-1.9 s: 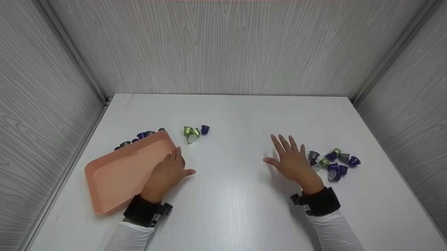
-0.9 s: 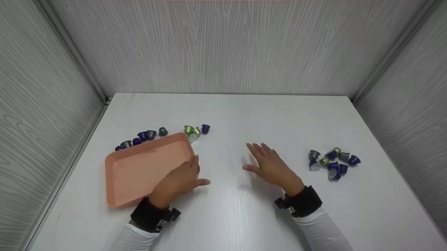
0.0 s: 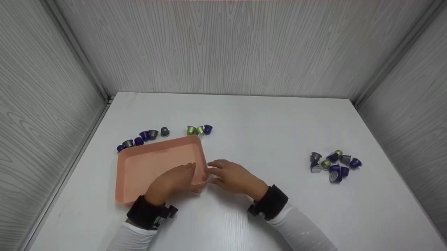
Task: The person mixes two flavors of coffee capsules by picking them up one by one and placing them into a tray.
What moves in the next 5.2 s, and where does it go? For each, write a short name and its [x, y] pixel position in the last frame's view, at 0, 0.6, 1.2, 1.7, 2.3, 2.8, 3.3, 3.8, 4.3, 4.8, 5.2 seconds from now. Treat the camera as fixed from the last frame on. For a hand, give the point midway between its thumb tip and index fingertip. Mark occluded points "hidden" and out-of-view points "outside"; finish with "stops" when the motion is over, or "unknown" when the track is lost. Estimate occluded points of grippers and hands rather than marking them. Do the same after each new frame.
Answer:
pink rectangular tray: [161, 169] [173, 168] [192, 163] [207, 160] [210, 159] [221, 158] [223, 158] [223, 158] [229, 159] [233, 159] [241, 158]
left hand: [198, 175] [198, 180] [200, 179] [206, 178] [206, 178] [206, 178] [201, 158] [187, 150] [191, 156] [194, 155] [202, 153]
right hand: [205, 172] [216, 174] [232, 173] [244, 170] [243, 176] [254, 176] [254, 155] [259, 151] [266, 153] [270, 154] [278, 154]

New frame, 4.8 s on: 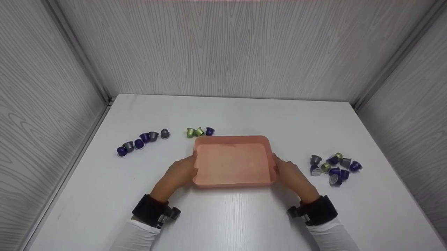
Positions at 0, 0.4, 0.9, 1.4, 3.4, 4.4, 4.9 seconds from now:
pink rectangular tray: [233, 161] [241, 160] [248, 158] [248, 158] [256, 159] stops
gray coffee capsule: [316, 160] [316, 160] [316, 160] [316, 160] hidden [311, 161] [303, 154]
left hand: [194, 157] [203, 155] [208, 151] [209, 154] unknown
right hand: [270, 157] [278, 157] [284, 156] [284, 156] [300, 148] [307, 155] [297, 148]

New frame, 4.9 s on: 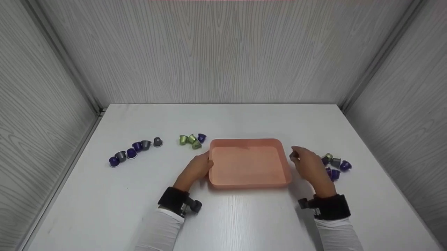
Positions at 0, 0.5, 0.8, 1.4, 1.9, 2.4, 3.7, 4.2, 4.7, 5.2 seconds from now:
gray coffee capsule: [294, 155] [262, 157] [254, 161] [255, 166] [261, 183] stops
right hand: [288, 150] [258, 156] [249, 159] [250, 162] [261, 159] [273, 158] [298, 167] [301, 171] [302, 172] [298, 168]

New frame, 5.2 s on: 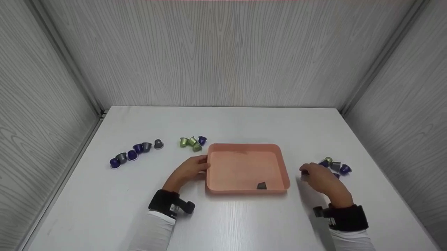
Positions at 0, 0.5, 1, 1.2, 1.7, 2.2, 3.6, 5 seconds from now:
purple coffee capsule: [305, 175] [294, 164] [267, 155] [259, 154] [244, 153] [237, 163] [231, 152] [231, 152]
right hand: [298, 171] [287, 161] [260, 153] [252, 152] [240, 152] [237, 157] [266, 152] [298, 154]

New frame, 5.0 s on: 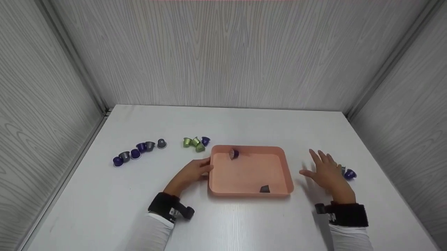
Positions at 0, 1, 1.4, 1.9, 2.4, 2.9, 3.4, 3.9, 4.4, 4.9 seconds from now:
green coffee capsule: hidden [319, 175] [317, 174] [316, 172] [315, 168] [310, 165] [301, 164] [291, 160] [273, 162] [264, 162]
right hand: [302, 157] [315, 168] [314, 169] [313, 168] [309, 164] [304, 160] [295, 160] [285, 157] [269, 158] [263, 158]

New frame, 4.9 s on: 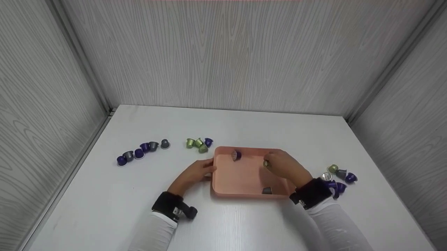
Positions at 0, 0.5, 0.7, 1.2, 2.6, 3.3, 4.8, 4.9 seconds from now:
green coffee capsule: [267, 163] [265, 164] [265, 163] [260, 158] stops
right hand: [265, 160] [263, 161] [263, 161] [263, 158] [290, 155] [313, 155] [327, 165] [326, 166]

